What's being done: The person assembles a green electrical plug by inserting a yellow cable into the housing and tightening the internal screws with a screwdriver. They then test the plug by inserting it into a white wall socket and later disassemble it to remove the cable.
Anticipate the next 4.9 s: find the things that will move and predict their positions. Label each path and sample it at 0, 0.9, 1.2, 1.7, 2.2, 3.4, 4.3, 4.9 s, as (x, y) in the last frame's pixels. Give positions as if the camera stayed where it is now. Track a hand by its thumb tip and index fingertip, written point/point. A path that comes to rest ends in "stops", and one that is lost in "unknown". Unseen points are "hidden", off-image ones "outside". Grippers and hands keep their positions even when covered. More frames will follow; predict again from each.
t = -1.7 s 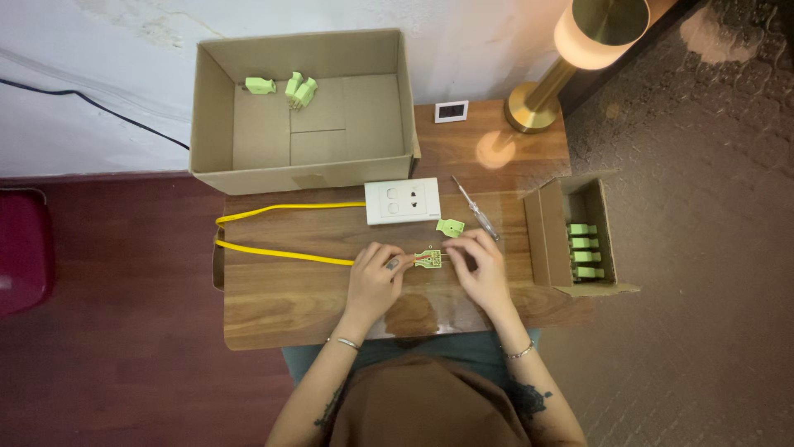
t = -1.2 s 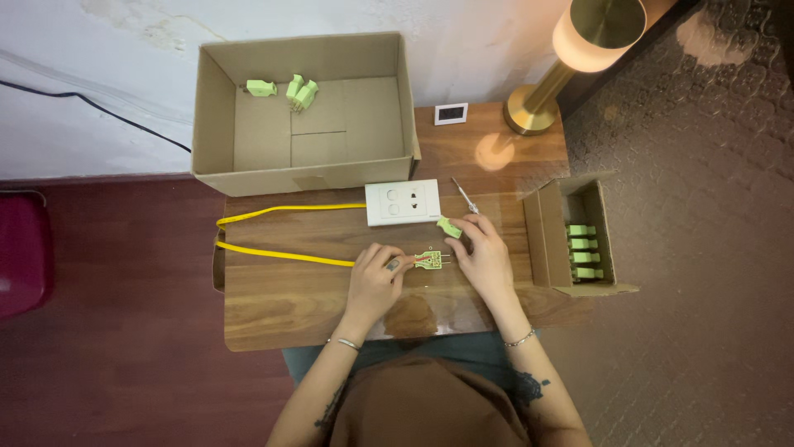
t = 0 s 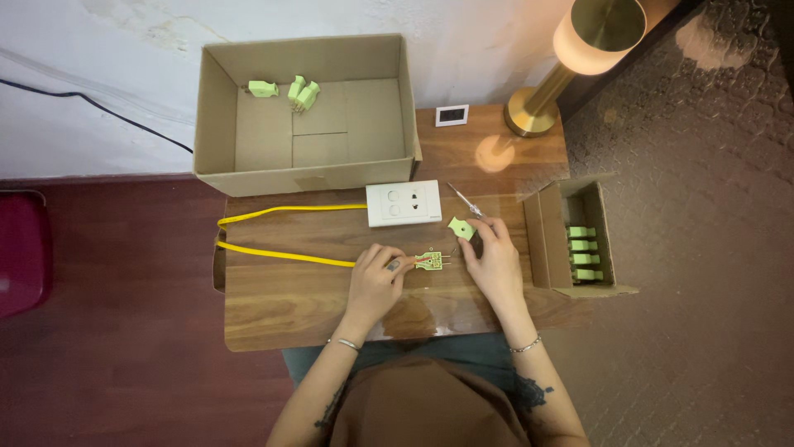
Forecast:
green plug cover: (462, 228) (430, 260) (430, 261) (430, 264) (430, 265) (438, 263) stops
left hand: (412, 263)/(413, 264) (411, 264)/(412, 264) (411, 263)/(412, 265) (415, 265)/(416, 258) (427, 274)/(425, 264) (432, 273)/(427, 272) (426, 252)/(424, 248) (432, 273)/(434, 265)
right hand: (461, 242)/(467, 223) (433, 272)/(431, 254) (434, 273)/(430, 255) (434, 275)/(431, 258) (435, 274)/(435, 262) (439, 273)/(441, 258) stops

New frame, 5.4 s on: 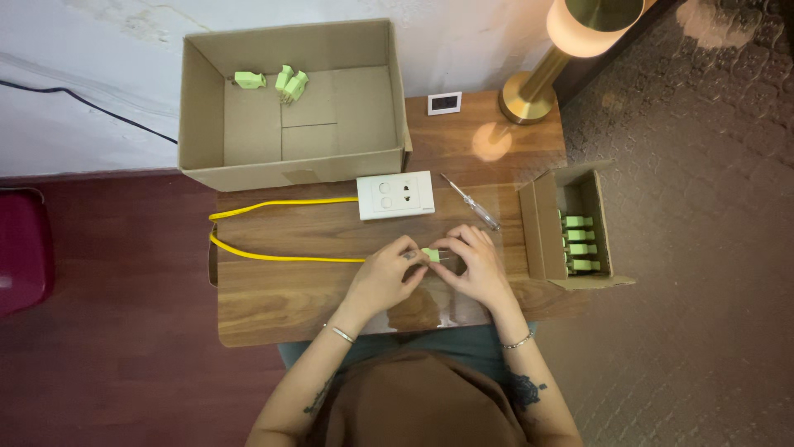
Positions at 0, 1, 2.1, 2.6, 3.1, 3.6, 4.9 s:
green plug body: (431, 255) (431, 255) (426, 253) (426, 252) (430, 253) (432, 253) (430, 233)
green plug cover: (431, 255) (431, 254) (426, 253) (426, 251) (430, 253) (432, 252) (430, 233)
left hand: (422, 276)/(424, 264) (433, 278)/(434, 266) (387, 417)/(360, 412) (415, 269)/(424, 260) (412, 267)/(424, 258) (420, 261)/(424, 254) (427, 245)/(426, 235)
right hand: (431, 265)/(435, 248) (431, 267)/(434, 249) (429, 259)/(431, 245) (431, 264)/(432, 246) (430, 268)/(431, 244) (428, 266)/(431, 244) (447, 241)/(449, 240)

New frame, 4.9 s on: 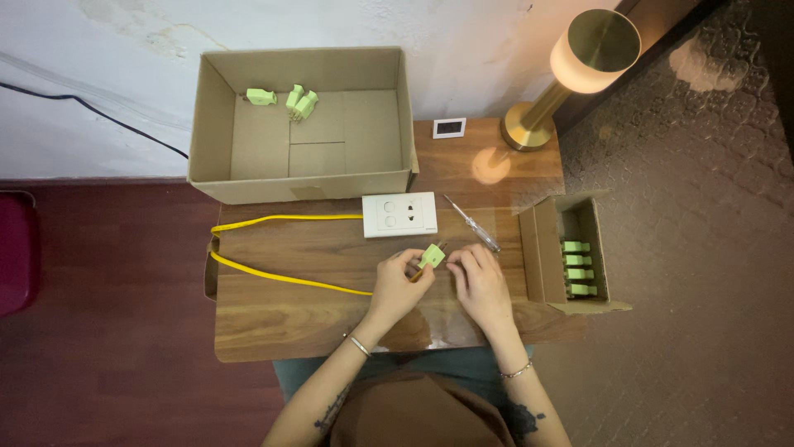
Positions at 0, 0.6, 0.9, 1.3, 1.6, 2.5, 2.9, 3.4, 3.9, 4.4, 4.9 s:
clear-handled screwdriver: (473, 225) (473, 225) (473, 225) (472, 224) (473, 229) (452, 278) (450, 274) stops
right hand: (449, 265)/(451, 264) (438, 267)/(442, 267) (437, 266)/(443, 265) (475, 246)/(484, 234) (478, 247)/(487, 242) (459, 291)/(460, 285) (458, 287)/(460, 283) (455, 276)/(459, 265) (458, 277)/(460, 264) (453, 284)/(456, 278) (450, 277)/(456, 265)

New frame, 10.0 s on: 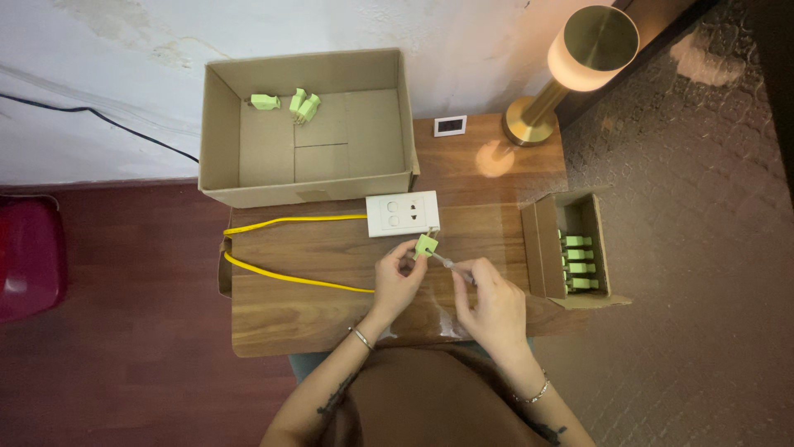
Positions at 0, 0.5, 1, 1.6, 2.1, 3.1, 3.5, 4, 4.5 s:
green plug body: (426, 245) (427, 245) (427, 246) (427, 245) (427, 245) (427, 247) (431, 248) (424, 229) (416, 208)
yellow cable: (295, 279) (296, 279) (294, 279) (295, 279) (295, 279) (295, 280) (295, 279) (290, 280) (301, 245)
clear-handled screwdriver: (452, 266) (453, 265) (453, 266) (453, 263) (453, 263) (481, 230) stops
left hand: (422, 257)/(423, 243) (423, 257)/(423, 243) (424, 257)/(424, 242) (424, 258)/(424, 242) (423, 258)/(423, 240) (425, 258)/(423, 246) (428, 261)/(428, 251) (423, 262)/(420, 253) (410, 265)/(416, 259)
right hand: (457, 279)/(458, 274) (457, 272)/(467, 271) (460, 280)/(463, 271) (455, 267)/(467, 271) (452, 264)/(470, 274) (482, 245)/(490, 243) (469, 249)/(479, 243) (433, 253)/(422, 243) (408, 219)/(406, 205)

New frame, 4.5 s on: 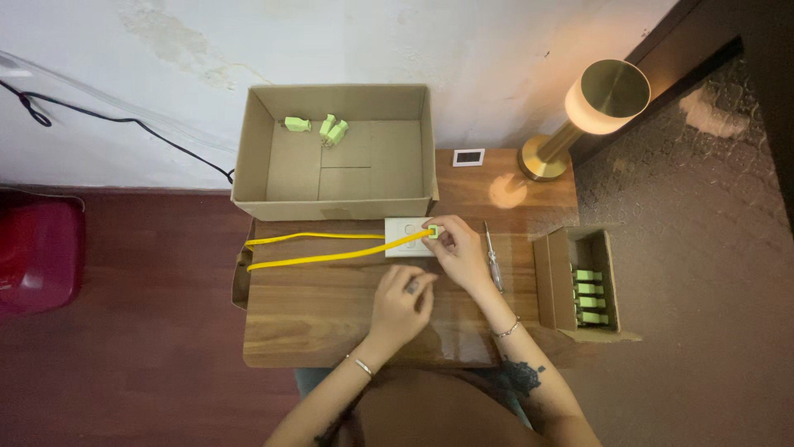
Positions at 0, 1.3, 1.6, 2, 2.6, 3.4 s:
left hand: (427, 285)/(433, 280) (417, 249)/(411, 227) (417, 249)/(412, 228) (417, 247)/(412, 228) (416, 245)/(410, 230) (411, 241)/(400, 233)

